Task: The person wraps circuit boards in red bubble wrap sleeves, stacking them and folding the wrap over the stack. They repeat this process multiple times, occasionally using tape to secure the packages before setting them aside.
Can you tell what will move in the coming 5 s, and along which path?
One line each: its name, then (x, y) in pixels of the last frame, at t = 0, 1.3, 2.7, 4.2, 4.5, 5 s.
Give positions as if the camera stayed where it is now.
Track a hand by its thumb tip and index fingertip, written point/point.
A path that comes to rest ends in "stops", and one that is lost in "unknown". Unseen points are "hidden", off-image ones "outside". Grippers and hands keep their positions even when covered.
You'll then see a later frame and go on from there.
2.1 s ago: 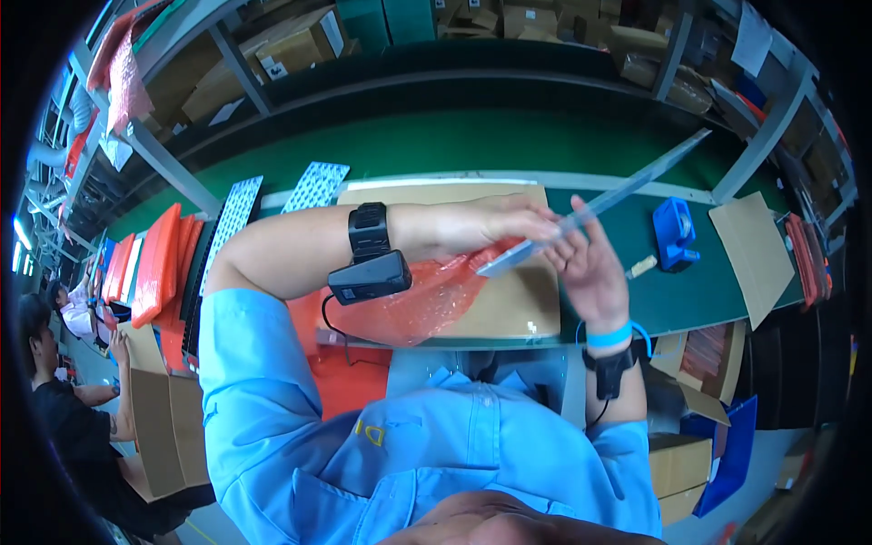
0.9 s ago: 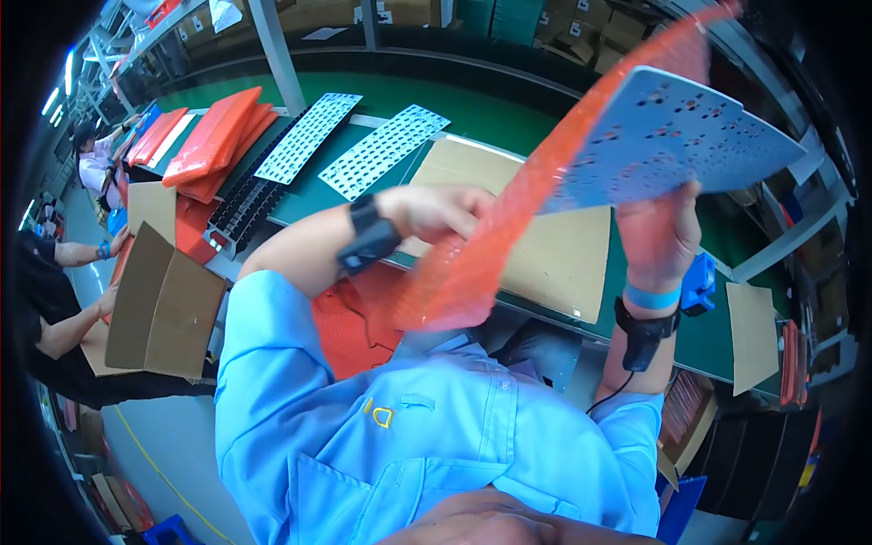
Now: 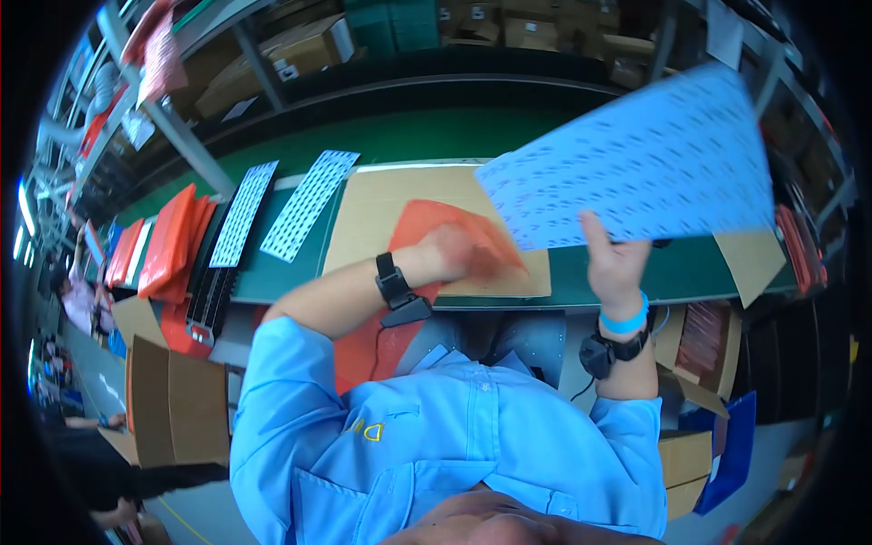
red bubble wrap sheet: (443, 245) (350, 280) (380, 266) (400, 285) (432, 260) (417, 269)
white keyboard circuit board: (634, 170) (432, 113) (456, 209) (510, 154) (556, 129) (557, 140)
left hand: (465, 237)/(483, 215) (259, 333)/(256, 323) (411, 145)/(438, 136) (377, 306)/(394, 280) (350, 321)/(351, 315) (331, 337)/(334, 331)
right hand: (583, 217)/(587, 195) (442, 155)/(444, 146) (490, 204)/(468, 181) (573, 87)/(554, 71) (636, 44)/(616, 26) (641, 47)/(617, 31)

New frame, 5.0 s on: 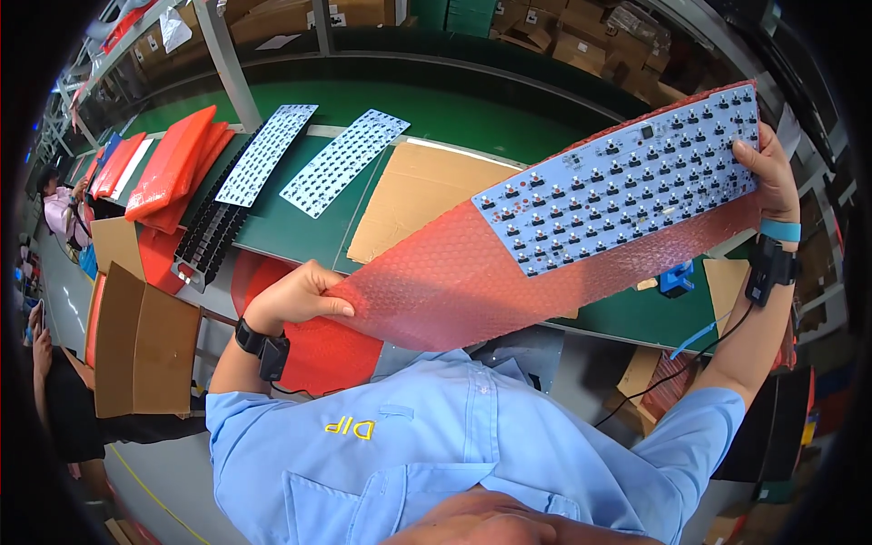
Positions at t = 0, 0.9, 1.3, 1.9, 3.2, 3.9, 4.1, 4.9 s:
red bubble wrap sheet: (490, 270) (511, 235) (489, 257) (477, 269) (476, 296) (476, 293) (476, 263) (473, 306)
white keyboard circuit board: (620, 180) (587, 128) (515, 221) (509, 219) (518, 184) (518, 184) (518, 184) hidden
white keyboard circuit board: (343, 161) (343, 161) (343, 161) (343, 161) (541, 226) (540, 234) (599, 189) (499, 232)
left hand: (355, 314)/(357, 307) (375, 292)/(389, 286) (409, 339)/(418, 334) (403, 339)/(408, 337) (456, 277)/(456, 230) (439, 266)/(439, 256) (440, 271)/(435, 264) (436, 273)/(428, 266)
right hand: (735, 143)/(717, 117) (628, 129)/(623, 105) (460, 293)/(476, 271) (455, 293)/(470, 262) (510, 250)/(493, 236) (554, 235)/(518, 233) (572, 215)/(546, 212) (538, 205)/(540, 169)

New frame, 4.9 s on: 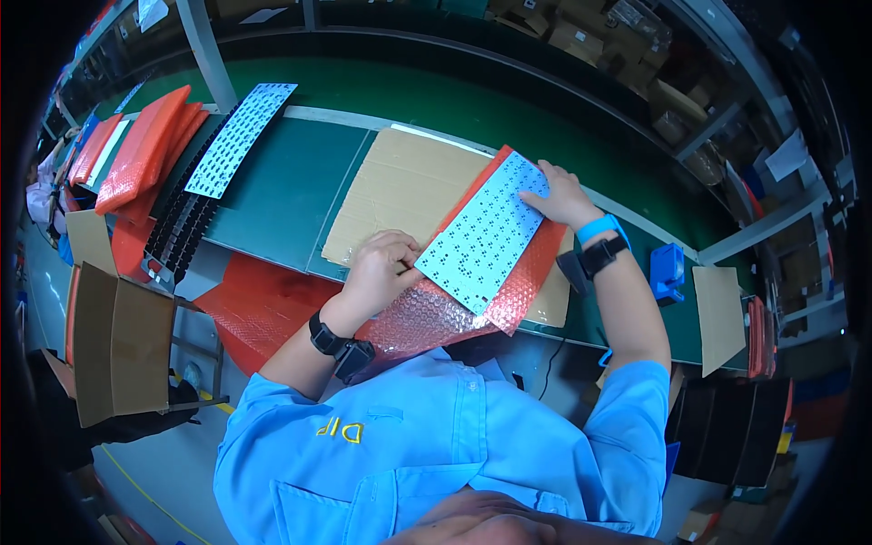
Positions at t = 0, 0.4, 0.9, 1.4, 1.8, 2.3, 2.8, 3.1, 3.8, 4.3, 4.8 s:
red bubble wrap sheet: (456, 311) (455, 310) (456, 303) (454, 298) (454, 300) (455, 302) (440, 297) (514, 257) (480, 294) (465, 277) (449, 277)
white keyboard circuit board: (486, 232) (487, 234) (498, 224) (490, 230) (491, 230) (493, 225) (587, 200) (653, 183) (535, 190) (525, 212) (512, 209)
left hand: (418, 274)/(409, 266) (417, 273)/(412, 266) (424, 273)/(411, 268) (424, 271)/(421, 256) (422, 271)/(420, 258) (422, 271)/(419, 257) (414, 322)/(425, 299) (317, 328)/(312, 325) (373, 308)/(380, 315) (370, 306)/(375, 309) (363, 308)/(368, 312)
right hand: (529, 203)/(534, 165) (520, 175)/(534, 156) (525, 144)/(530, 152) (521, 160)/(524, 160) (521, 159)/(523, 154) (529, 165)/(534, 164) (701, 130)/(684, 90) (760, 152)/(744, 118) (540, 205)/(544, 196) (452, 253)/(472, 221) (438, 251)/(443, 216)

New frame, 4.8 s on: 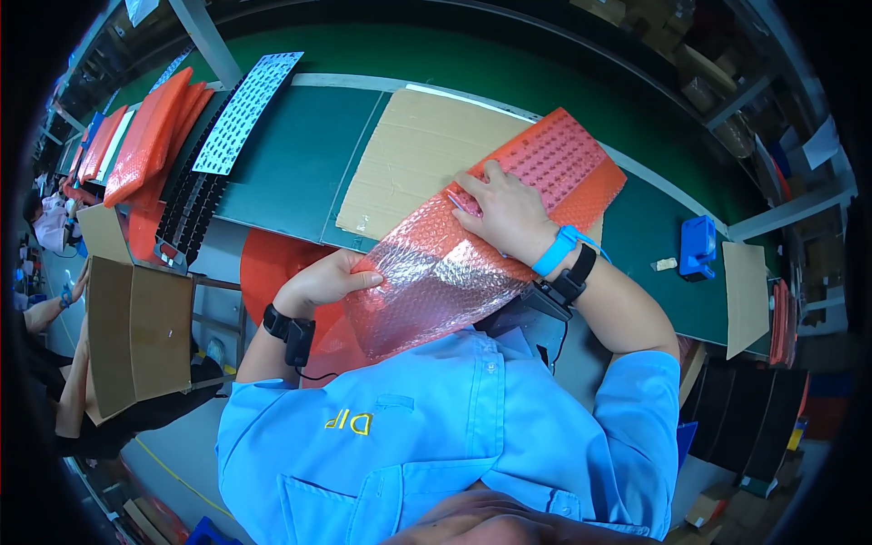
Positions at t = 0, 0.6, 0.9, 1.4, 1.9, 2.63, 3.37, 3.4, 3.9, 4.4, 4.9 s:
red bubble wrap sheet: (470, 245) (442, 242) (450, 248) (515, 252) (515, 252) (492, 243) (501, 249) (505, 248) (499, 251) (507, 255) (507, 273)
white keyboard circuit board: (247, 110) (247, 110) (246, 109) (234, 101) (574, 111) (577, 140) (524, 180) (522, 178) (523, 181) (542, 165) (595, 250)
left hand: (381, 277)/(387, 280) (338, 231)/(332, 243) (233, 153)/(201, 143) (218, 153)/(188, 130) (469, 210)/(436, 127) (451, 209)/(442, 184) (452, 211)/(445, 186) (453, 211)/(446, 187) (456, 209)/(447, 186) (449, 206)/(441, 184) (453, 262)/(444, 230)
right hand: (459, 215)/(464, 178) (456, 210)/(458, 178) (454, 208)/(454, 175) (498, 161)/(498, 140) (615, 125)/(605, 120) (630, 128)/(629, 126) (572, 163)/(599, 140) (572, 161)/(601, 136) (559, 134)/(579, 125) (591, 117)/(595, 107) (686, 243)/(689, 201)

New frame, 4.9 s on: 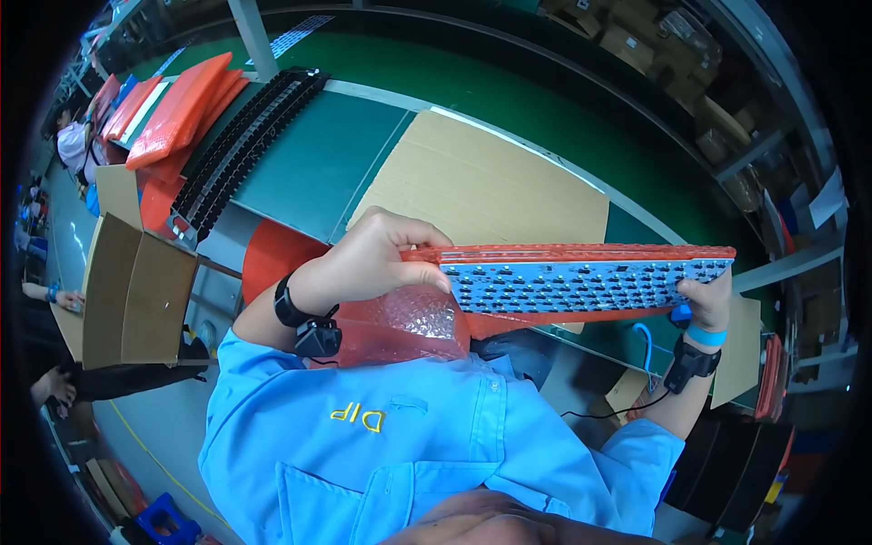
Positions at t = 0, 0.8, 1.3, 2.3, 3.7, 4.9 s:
red bubble wrap sheet: (497, 293) (494, 298) (495, 305) (505, 287) (511, 254) (499, 243)
white keyboard circuit board: (586, 285) (582, 291) (575, 309) (556, 281) (633, 245) (533, 201)
left hand: (449, 279)/(445, 249) (439, 309)/(446, 271) (437, 315)/(444, 288) (446, 269)/(450, 236) (380, 304)/(376, 290) (359, 311)/(360, 301)
right hand: (677, 286)/(684, 246) (672, 294)/(677, 258) (660, 307)/(666, 271) (616, 299)/(620, 277) (715, 258)/(724, 225) (466, 260)/(487, 211)

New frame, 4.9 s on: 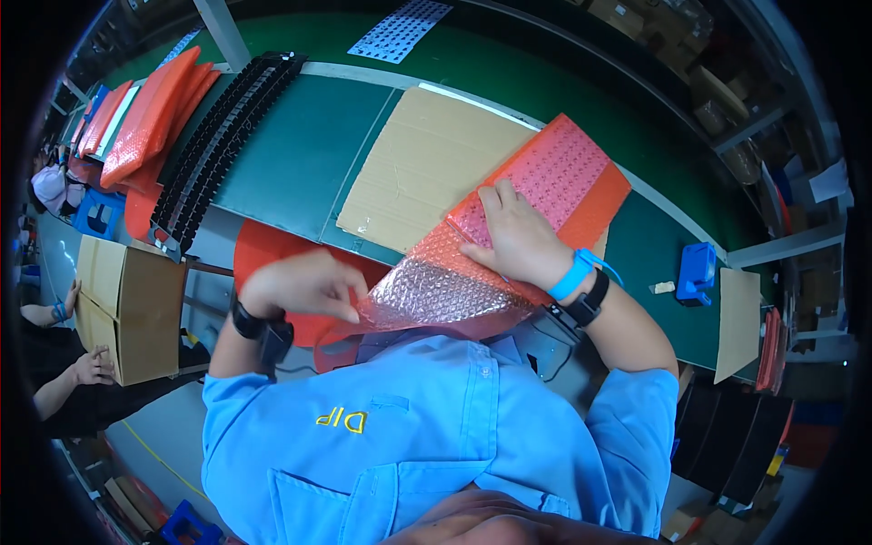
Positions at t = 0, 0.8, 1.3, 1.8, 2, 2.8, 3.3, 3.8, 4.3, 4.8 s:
red bubble wrap sheet: (504, 232) (539, 208) (534, 249) (510, 266) (514, 260) (521, 269) (504, 246) (511, 263) (509, 264) (496, 261)
white keyboard circuit board: (538, 184) (553, 183) (566, 219) hidden hidden hidden hidden hidden hidden hidden
white keyboard circuit board: (399, 30) (441, 30) (550, 150) (538, 178) (527, 186) (545, 184) (537, 277) (572, 295) stops
left hand: (357, 311)/(357, 300) (432, 53)/(392, 34) (412, 158)/(473, 179) (449, 237)/(443, 197) (454, 239)/(447, 203) (450, 223)/(440, 202) (386, 257)/(373, 236) (362, 282)/(348, 265) (359, 282)/(343, 263) unknown
right hand: (467, 247)/(487, 193) (474, 262)/(474, 216) (636, 105)/(654, 92) (609, 119)/(601, 123) (592, 131)/(584, 130) (583, 112)/(587, 114) (601, 283)/(625, 264) (586, 300)/(635, 279) (586, 306)/(611, 302) (596, 307)/(616, 310)

